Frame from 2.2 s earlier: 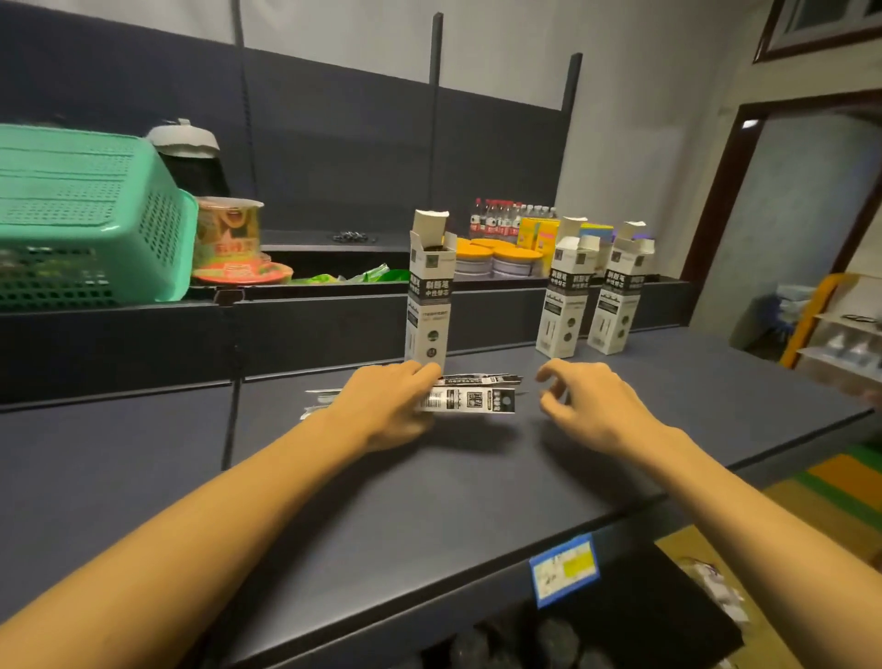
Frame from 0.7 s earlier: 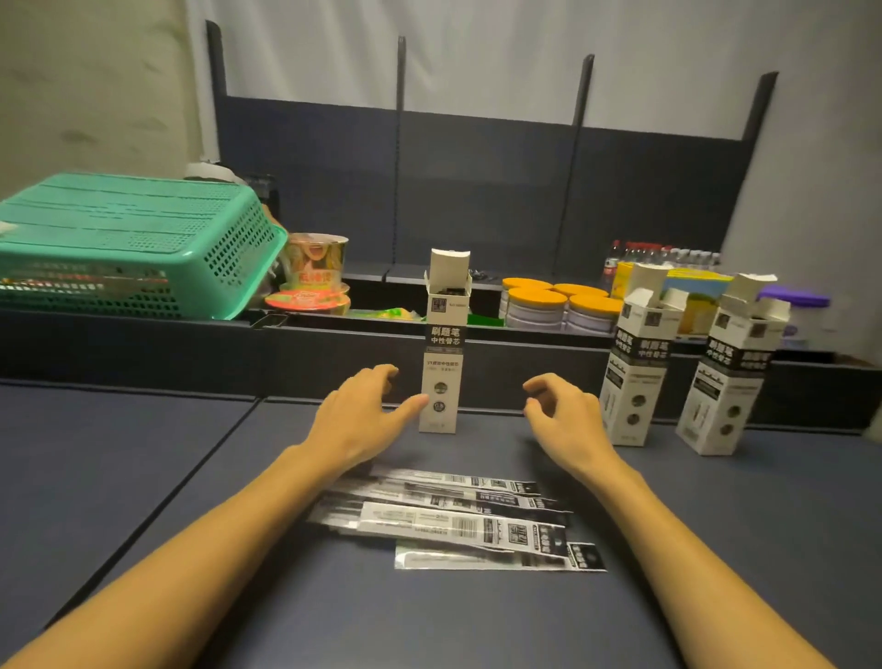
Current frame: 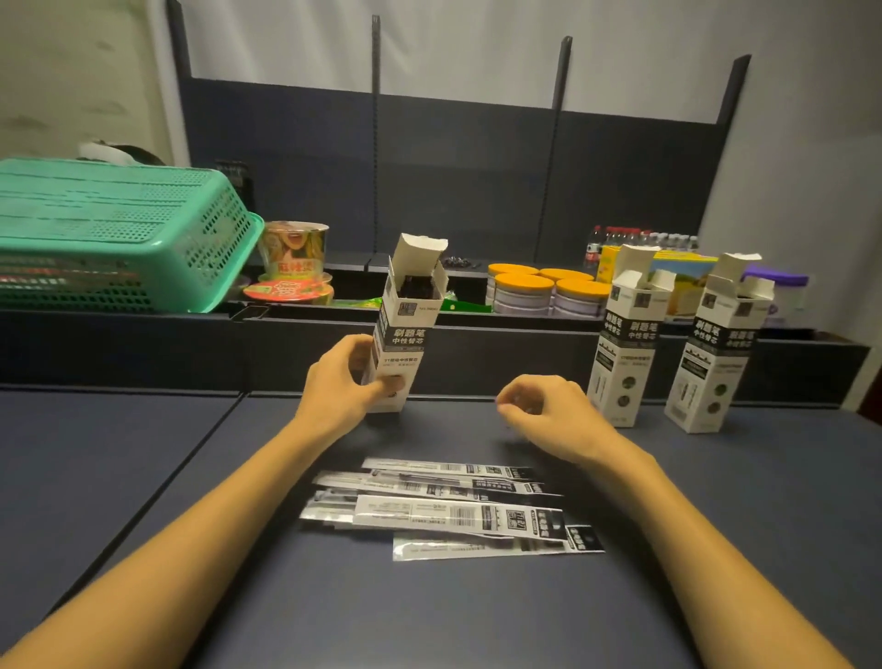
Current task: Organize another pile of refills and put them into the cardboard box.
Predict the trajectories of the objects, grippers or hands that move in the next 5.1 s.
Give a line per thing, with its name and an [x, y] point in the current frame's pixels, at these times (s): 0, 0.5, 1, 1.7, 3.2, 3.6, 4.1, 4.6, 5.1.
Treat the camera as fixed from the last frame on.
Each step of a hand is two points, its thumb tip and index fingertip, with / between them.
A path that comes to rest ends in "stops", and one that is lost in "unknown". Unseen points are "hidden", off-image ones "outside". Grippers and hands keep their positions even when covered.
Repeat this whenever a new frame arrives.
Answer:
white and black cardboard refill box: [404, 335] [361, 355] [365, 352] [386, 368] [410, 396] [409, 389] [408, 398] [385, 366] [382, 357]
packaged pen refill: hidden [442, 468] [500, 375] [529, 319] hidden hidden hidden hidden hidden
packaged pen refill: [449, 469] [449, 469] [449, 469] [449, 469] [449, 469] [449, 469] [449, 469] [449, 469] [454, 445]
left hand: [403, 379]/[385, 344] [348, 402]/[334, 357] [350, 402]/[333, 356] [363, 407]/[353, 358] [384, 425]/[380, 369] [387, 422]/[381, 367] [383, 425]/[379, 369] [362, 406]/[350, 357] [363, 404]/[348, 358]
right hand: [498, 403]/[494, 403] [508, 489]/[502, 485] [523, 355]/[511, 356] [546, 326]/[528, 308] [462, 396]/[449, 377] [466, 390]/[455, 371] [460, 413]/[438, 394] [488, 408]/[479, 395] [490, 432]/[484, 437]

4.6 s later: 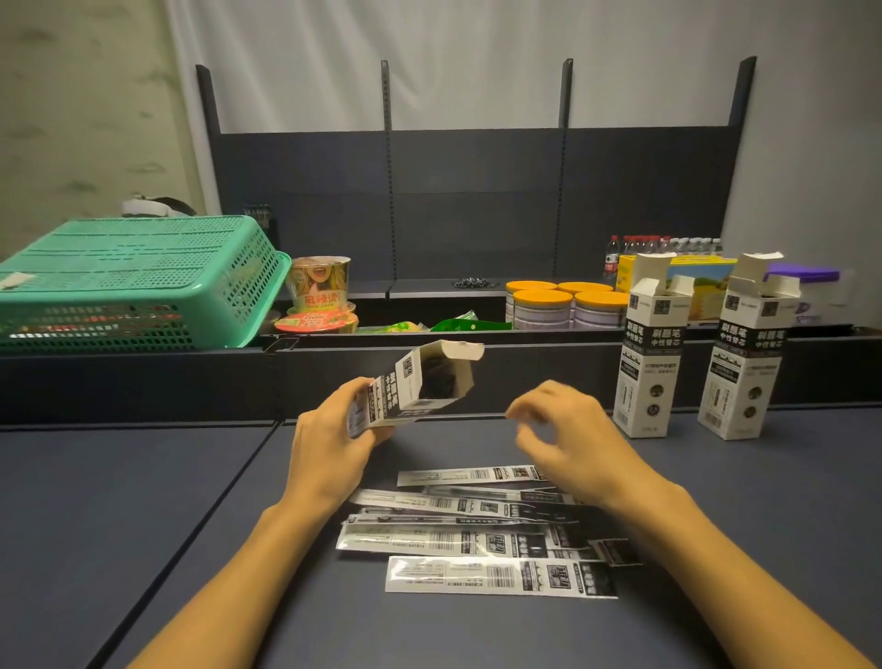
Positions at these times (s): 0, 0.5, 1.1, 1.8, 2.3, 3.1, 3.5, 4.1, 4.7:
white and black cardboard refill box: [411, 388] [407, 378] [405, 374] [419, 391] [426, 399] [430, 411] [434, 421] [438, 430] [431, 402]
packaged pen refill: [475, 476] [480, 459] [492, 417] [569, 333] [502, 384] hidden hidden hidden hidden
left hand: [390, 428]/[376, 381] [391, 426]/[375, 382] [390, 424]/[370, 380] [394, 431]/[384, 385] [403, 433]/[392, 385] [403, 440]/[395, 388] [410, 445]/[404, 392] [412, 447]/[408, 393] [404, 435]/[392, 382]
right hand: [514, 423]/[504, 411] [517, 447]/[511, 453] [515, 430]/[530, 426] [597, 336]/[592, 327] [507, 391]/[499, 376] [498, 413]/[483, 397] [480, 432]/[456, 417] [479, 456]/[446, 431] [492, 436]/[463, 390]

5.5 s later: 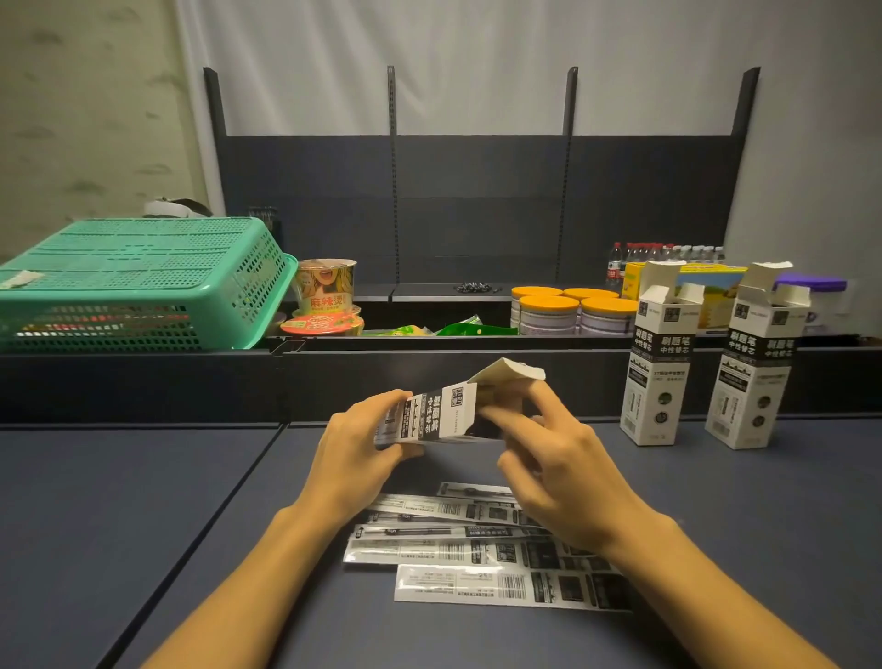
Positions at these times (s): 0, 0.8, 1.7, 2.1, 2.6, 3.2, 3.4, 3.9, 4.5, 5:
white and black cardboard refill box: [441, 414] [422, 385] [422, 393] [434, 399] [440, 412] [446, 424] [444, 419] [447, 427] [443, 406] [433, 397]
packaged pen refill: hidden [458, 497] [580, 340] [540, 361] hidden hidden hidden hidden hidden hidden
left hand: [418, 447]/[409, 393] [405, 431]/[387, 384] [404, 435]/[392, 388] [409, 437]/[396, 388] [420, 444]/[414, 391] [425, 452]/[421, 396] [423, 448]/[418, 397] [427, 452]/[421, 397] [418, 440]/[408, 390] [411, 436]/[399, 388]
right hand: [501, 446]/[471, 408] [512, 497]/[508, 500] [637, 328]/[616, 316] [563, 372]/[558, 358] [513, 412]/[500, 395] [497, 433]/[477, 421] [499, 428]/[481, 403] [493, 448]/[461, 422] [513, 420]/[501, 397] [515, 417]/[504, 406]

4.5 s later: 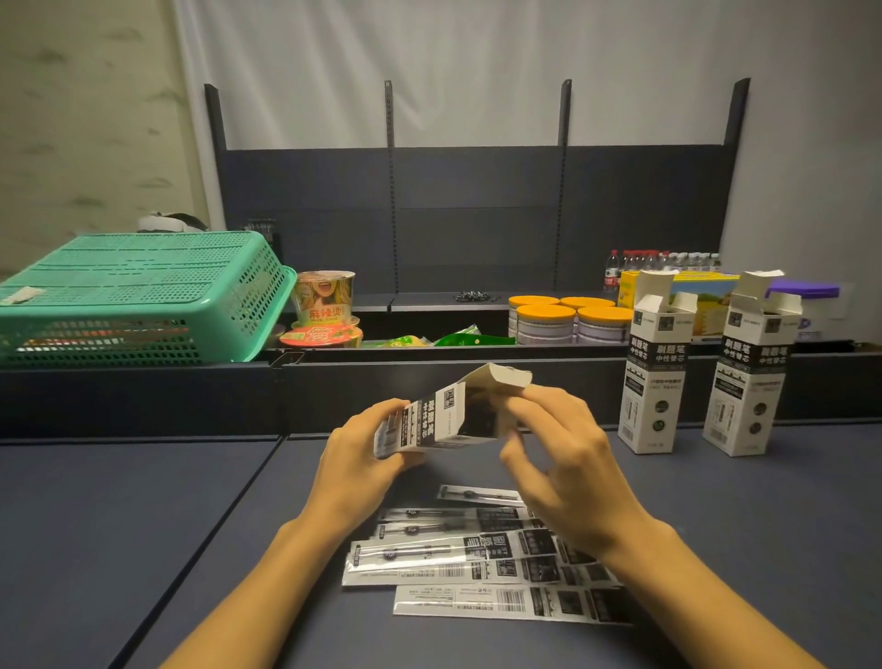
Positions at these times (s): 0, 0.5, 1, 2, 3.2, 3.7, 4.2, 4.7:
white and black cardboard refill box: [441, 417] [431, 407] [424, 398] [428, 402] [440, 423] [443, 429] [448, 441] [433, 412]
packaged pen refill: hidden hidden [460, 505] [557, 357] hidden hidden hidden hidden
right hand: [509, 430]/[498, 407] [512, 427]/[501, 416] [503, 559]/[517, 534] [590, 358]/[584, 346] [498, 421]/[490, 408] [502, 430]/[484, 415] [500, 444]/[467, 431] [526, 416]/[513, 404]

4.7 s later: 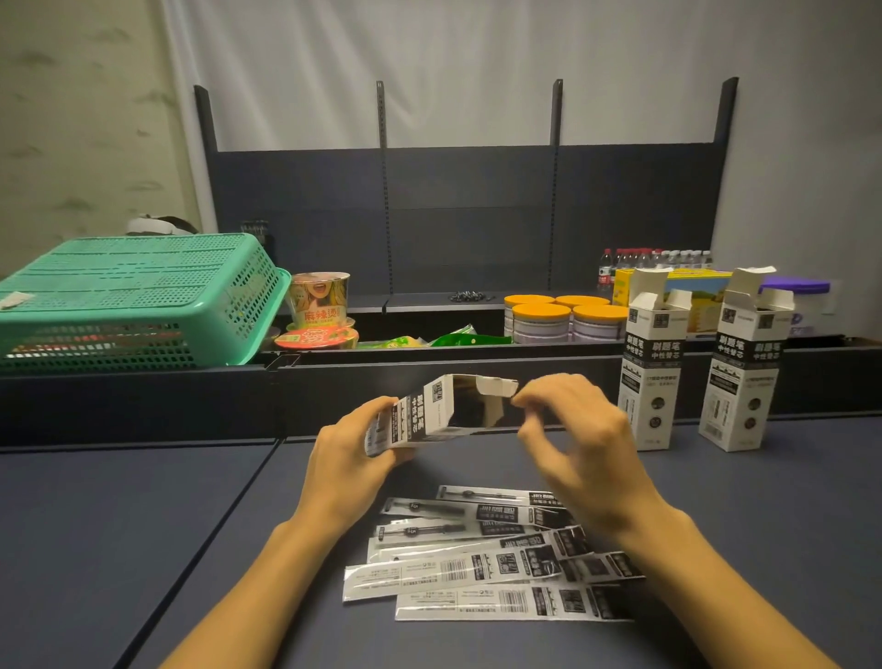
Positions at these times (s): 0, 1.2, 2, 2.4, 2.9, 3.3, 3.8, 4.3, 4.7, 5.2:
white and black cardboard refill box: [431, 412] [419, 391] [427, 401] [426, 404] [430, 404] [433, 409] [437, 413] [438, 409] [439, 412] [442, 424]
packaged pen refill: [475, 513] [537, 389] [580, 355] [571, 366] [576, 369] [542, 380] [491, 413] [479, 411] [475, 413] hidden
left hand: [410, 448]/[396, 398] [409, 445]/[390, 400] [413, 448]/[396, 408] [414, 447]/[399, 406] [413, 446]/[399, 405] [415, 449]/[402, 405] [418, 454]/[412, 406] stops
right hand: [524, 415]/[512, 404] [576, 367]/[556, 369] [588, 358]/[587, 342] [582, 373]/[569, 359] [605, 375]/[585, 357] [564, 390]/[551, 371] [497, 423]/[484, 404] [488, 423]/[477, 413] [484, 429]/[476, 416] [484, 437]/[465, 423]

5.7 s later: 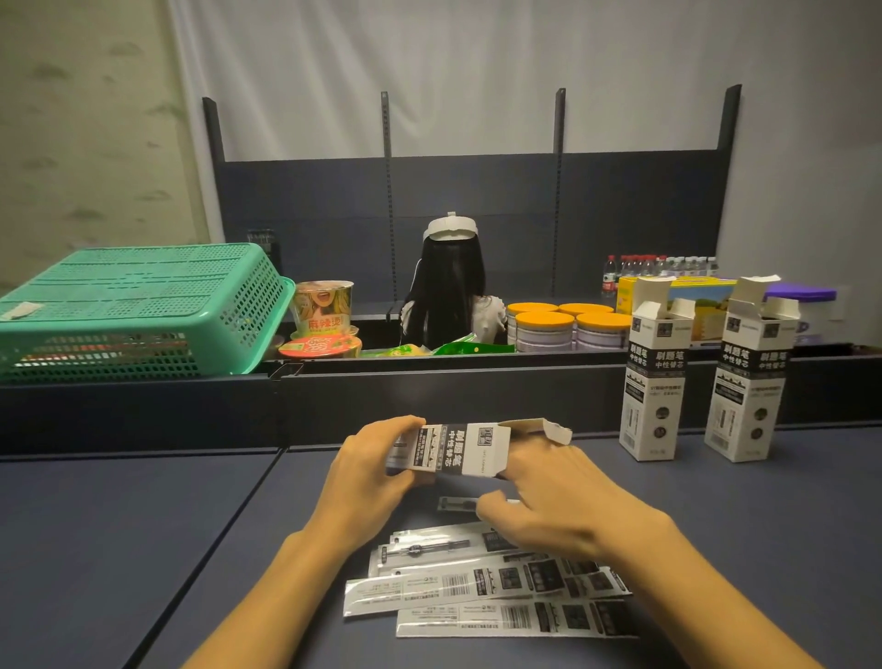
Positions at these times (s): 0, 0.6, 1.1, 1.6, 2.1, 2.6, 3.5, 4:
white and black cardboard refill box: [452, 450] [447, 422] [422, 398] [417, 396] [416, 395] [423, 401] [432, 413] [432, 411]
packaged pen refill: [466, 505] [466, 505] [466, 505] [495, 496] [526, 452] [574, 378] [574, 358] [552, 360]
left hand: [426, 474]/[419, 419] [416, 460]/[406, 409] [409, 450]/[391, 408] [401, 455]/[385, 409] [399, 452]/[385, 408] [408, 454]/[394, 409] stops
right hand: [477, 485]/[450, 443] [483, 461]/[459, 414] [522, 494]/[527, 484] [528, 474]/[520, 480] [534, 440]/[543, 418] [596, 385]/[571, 356] [560, 375]/[555, 342] [553, 382]/[549, 355]

